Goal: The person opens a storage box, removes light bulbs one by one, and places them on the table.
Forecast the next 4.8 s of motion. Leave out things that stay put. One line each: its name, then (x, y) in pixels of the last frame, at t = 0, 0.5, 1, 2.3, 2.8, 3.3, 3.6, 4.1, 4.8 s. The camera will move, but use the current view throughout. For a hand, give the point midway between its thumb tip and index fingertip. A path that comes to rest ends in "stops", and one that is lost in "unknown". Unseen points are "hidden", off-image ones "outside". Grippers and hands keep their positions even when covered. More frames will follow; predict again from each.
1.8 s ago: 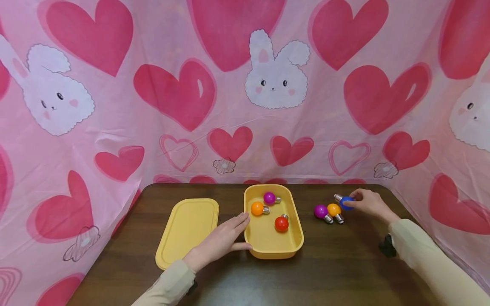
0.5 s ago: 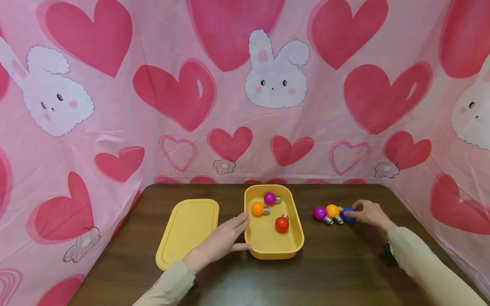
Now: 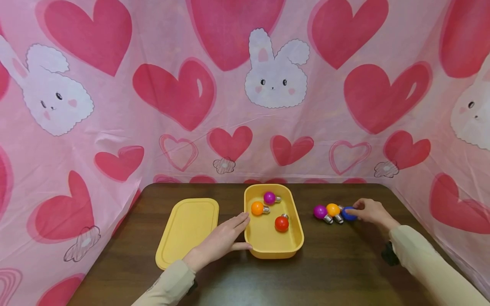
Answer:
right hand: (354, 212) (356, 212) (357, 210) (355, 205) (329, 202) (306, 206) (293, 209) (281, 217) (282, 223)

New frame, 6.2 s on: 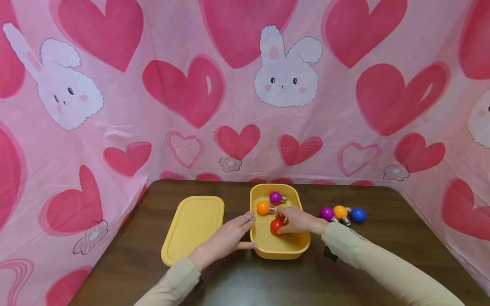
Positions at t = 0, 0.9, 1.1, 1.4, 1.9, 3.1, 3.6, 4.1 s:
red light bulb: (278, 227) (285, 211) (298, 199) (326, 192) (360, 196) (369, 212) hidden hidden
right hand: (277, 229) (283, 213) (297, 201) (324, 193) (364, 196) (374, 210) unknown

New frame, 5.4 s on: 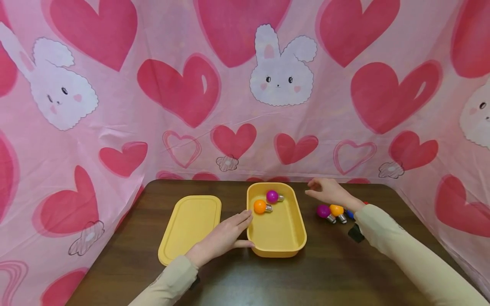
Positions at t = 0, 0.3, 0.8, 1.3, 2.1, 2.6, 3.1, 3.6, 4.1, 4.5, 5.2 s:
orange light bulb: (261, 207) (261, 207) (261, 207) (259, 207) (258, 210) (263, 206) (281, 196) (305, 195) (327, 209) (338, 221) (343, 227)
right hand: (309, 191) (291, 195) (270, 201) (260, 207) (258, 211) (263, 207) (281, 198) (306, 196) (328, 210) (339, 222) (345, 228)

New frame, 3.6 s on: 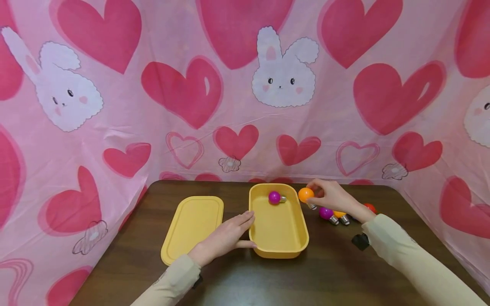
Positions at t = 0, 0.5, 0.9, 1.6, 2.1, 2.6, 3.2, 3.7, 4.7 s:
orange light bulb: (307, 196) (329, 210) (340, 222) (345, 228) (345, 229) (345, 229) (345, 229) (344, 230) hidden
right hand: (308, 197) (330, 211) (342, 224) (348, 230) (348, 230) (348, 230) (348, 231) (345, 219) (291, 199)

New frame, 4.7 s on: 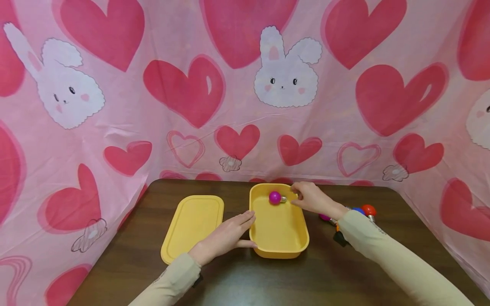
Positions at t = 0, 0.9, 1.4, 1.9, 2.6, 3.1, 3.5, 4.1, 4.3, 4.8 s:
purple light bulb: (276, 198) (275, 198) (275, 198) (275, 201) (277, 206) (280, 205) (286, 204) (312, 196) (327, 200) (357, 214)
right hand: (292, 199) (275, 197) (271, 200) (273, 202) (275, 208) (278, 206) (285, 204) (311, 197) (328, 201) (359, 216)

